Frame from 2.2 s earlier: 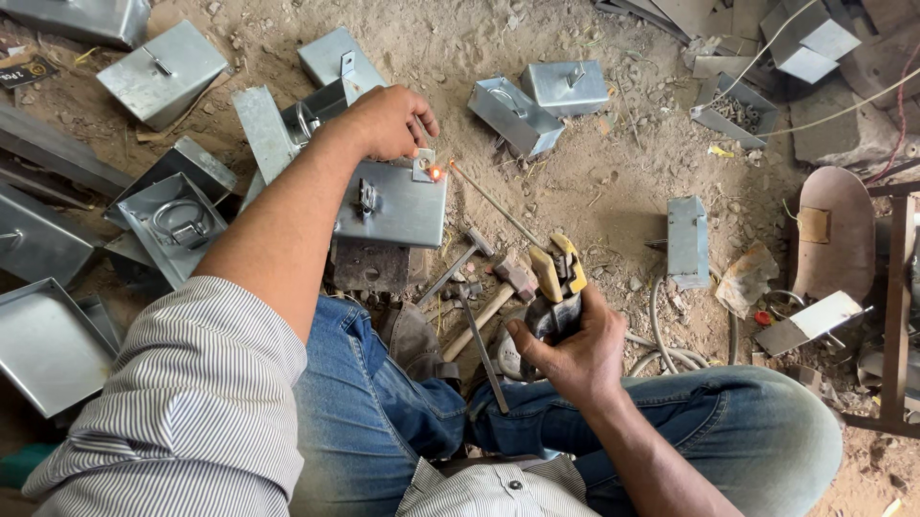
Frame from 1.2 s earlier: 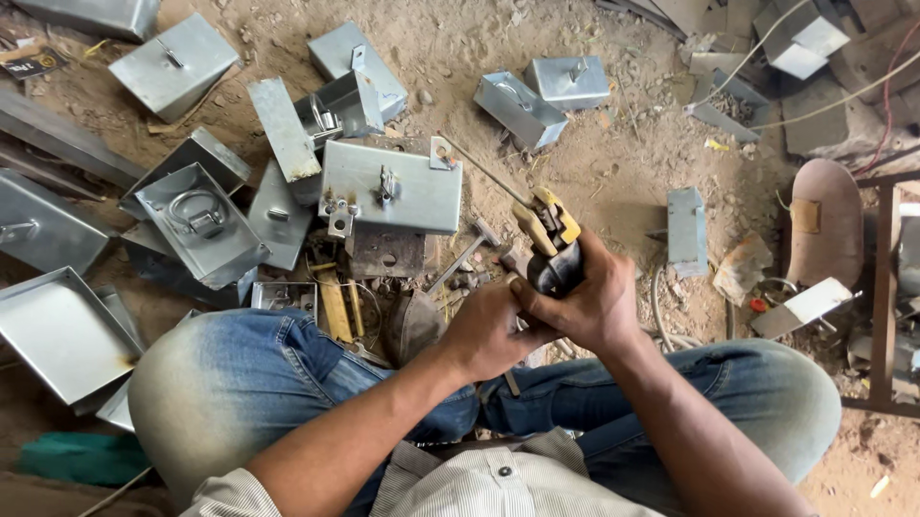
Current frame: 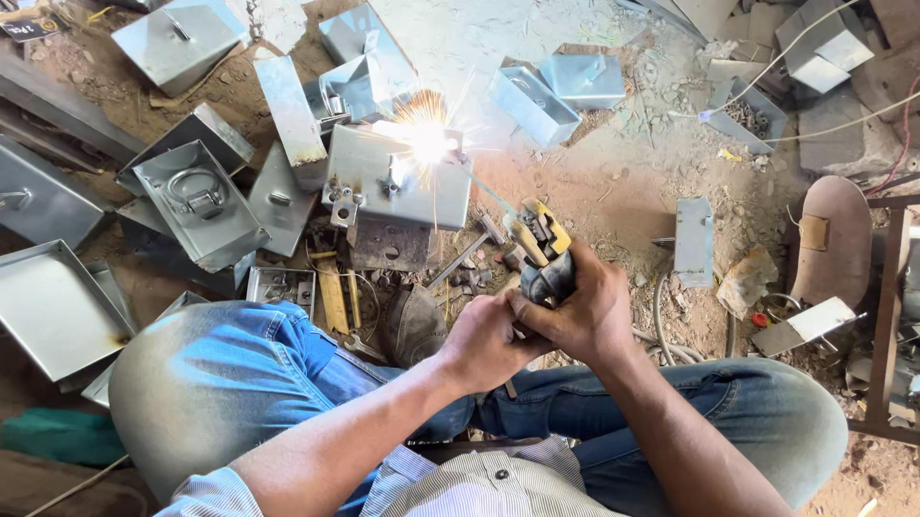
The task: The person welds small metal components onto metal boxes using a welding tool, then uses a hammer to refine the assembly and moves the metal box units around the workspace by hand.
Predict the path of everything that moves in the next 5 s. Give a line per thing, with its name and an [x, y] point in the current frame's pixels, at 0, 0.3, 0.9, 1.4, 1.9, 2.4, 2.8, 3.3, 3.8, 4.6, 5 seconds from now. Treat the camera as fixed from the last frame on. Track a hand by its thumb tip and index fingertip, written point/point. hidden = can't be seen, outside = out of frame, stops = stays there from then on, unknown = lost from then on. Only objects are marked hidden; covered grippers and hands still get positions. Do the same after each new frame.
yellow and black welding electrode holder: [543, 251] [544, 248] [558, 253] [554, 250] [548, 251] [563, 258] [558, 263] stops
left hand: [558, 342]/[545, 308] [555, 344]/[540, 322] [557, 342]/[549, 318] [555, 348]/[539, 324] [556, 346]/[544, 318] [556, 348]/[546, 324] [559, 361]/[544, 339] [562, 370]/[542, 347] [561, 366]/[552, 335] [559, 368]/[545, 337] [556, 369]/[536, 347]
right hand: [513, 294]/[550, 260] [515, 298]/[552, 260] [517, 294]/[553, 249] [520, 294]/[552, 254] [518, 297]/[548, 259] [518, 295]/[555, 251] [522, 306]/[553, 257] stops

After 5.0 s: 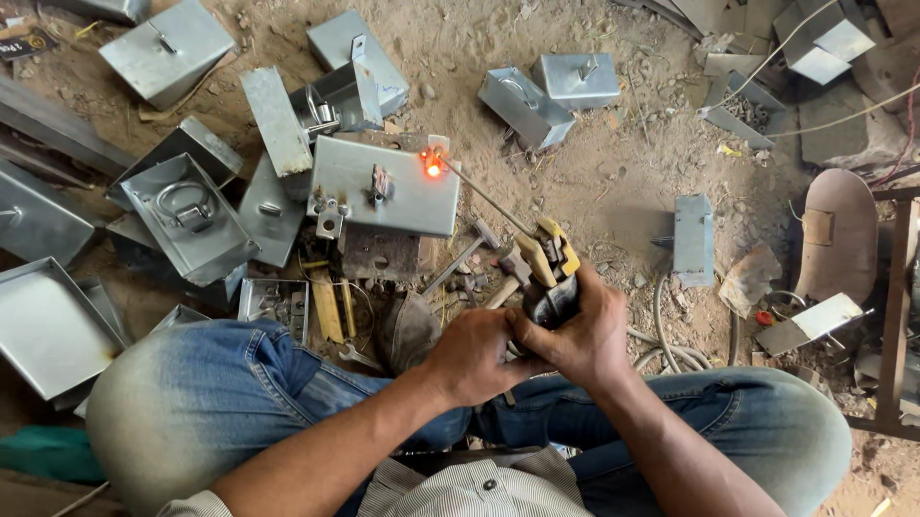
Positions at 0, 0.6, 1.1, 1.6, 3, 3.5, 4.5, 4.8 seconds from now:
yellow and black welding electrode holder: [551, 269] [553, 269] [561, 265] [646, 227] [633, 260] [617, 306] [588, 313] [595, 309]
left hand: [551, 373]/[532, 351] [551, 371]/[533, 349] [548, 370]/[530, 352] [535, 366]/[529, 327] [477, 384]/[481, 347] [473, 382]/[472, 346] [479, 388]/[482, 348] [479, 384]/[481, 345]
right hand: [514, 314]/[550, 270] [514, 314]/[546, 277] [514, 316]/[546, 273] [563, 266]/[594, 255] [607, 227]/[603, 236] [611, 267]/[608, 276] [591, 271]/[605, 279] [607, 254]/[637, 248]

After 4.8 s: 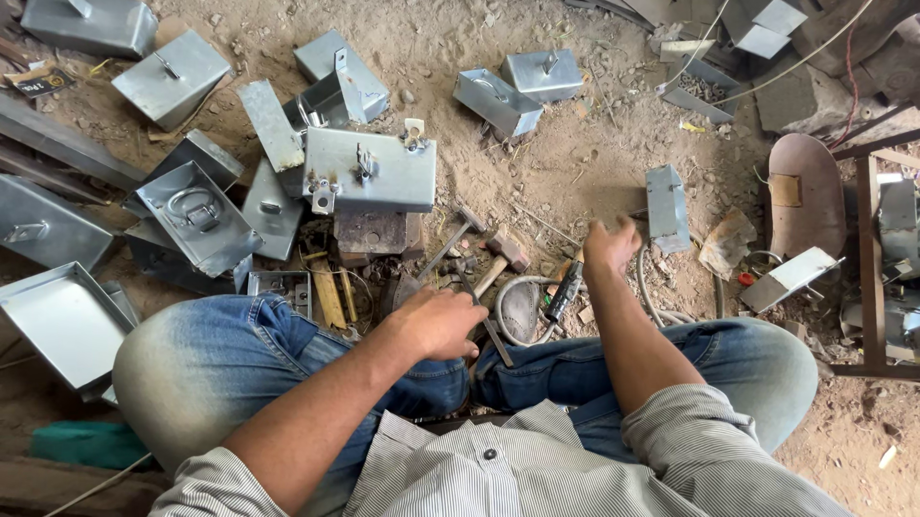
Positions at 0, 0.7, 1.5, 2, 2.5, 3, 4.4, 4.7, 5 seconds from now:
left hand: [477, 357]/[475, 322] [471, 352]/[471, 310] [473, 358]/[469, 327] [473, 363]/[471, 328] [471, 364]/[465, 332] [470, 363]/[463, 330] [468, 363]/[458, 335] [468, 366]/[448, 346] [467, 361]/[450, 344]
right hand: [591, 229]/[619, 221] [465, 225]/[470, 201] [466, 221]/[468, 201] [467, 222]/[470, 200] [464, 223]/[468, 200] [462, 225]/[474, 195] [456, 215]/[449, 199] stops

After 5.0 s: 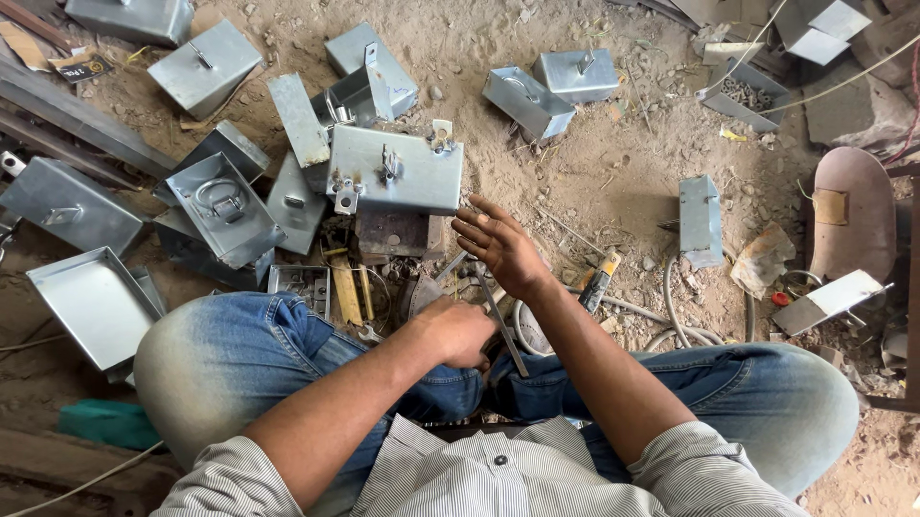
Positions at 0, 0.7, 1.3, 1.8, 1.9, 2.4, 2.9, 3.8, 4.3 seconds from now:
metal box with two welded tabs: [397, 171] [397, 171] [397, 171] [397, 178] [399, 177] [395, 171] [408, 185] stops
left hand: [483, 369]/[466, 349] [483, 361]/[476, 343] [483, 362]/[474, 342] [483, 363]/[487, 329] [485, 361]/[489, 331] [485, 365]/[485, 333] [476, 352]/[464, 342] stops
right hand: [483, 218]/[474, 198] [481, 219]/[471, 199] [479, 220]/[469, 203] [457, 194]/[454, 195] [462, 192]/[457, 191] [464, 177]/[466, 170] [479, 199]/[463, 199] [501, 190]/[462, 196] [484, 205]/[463, 203]

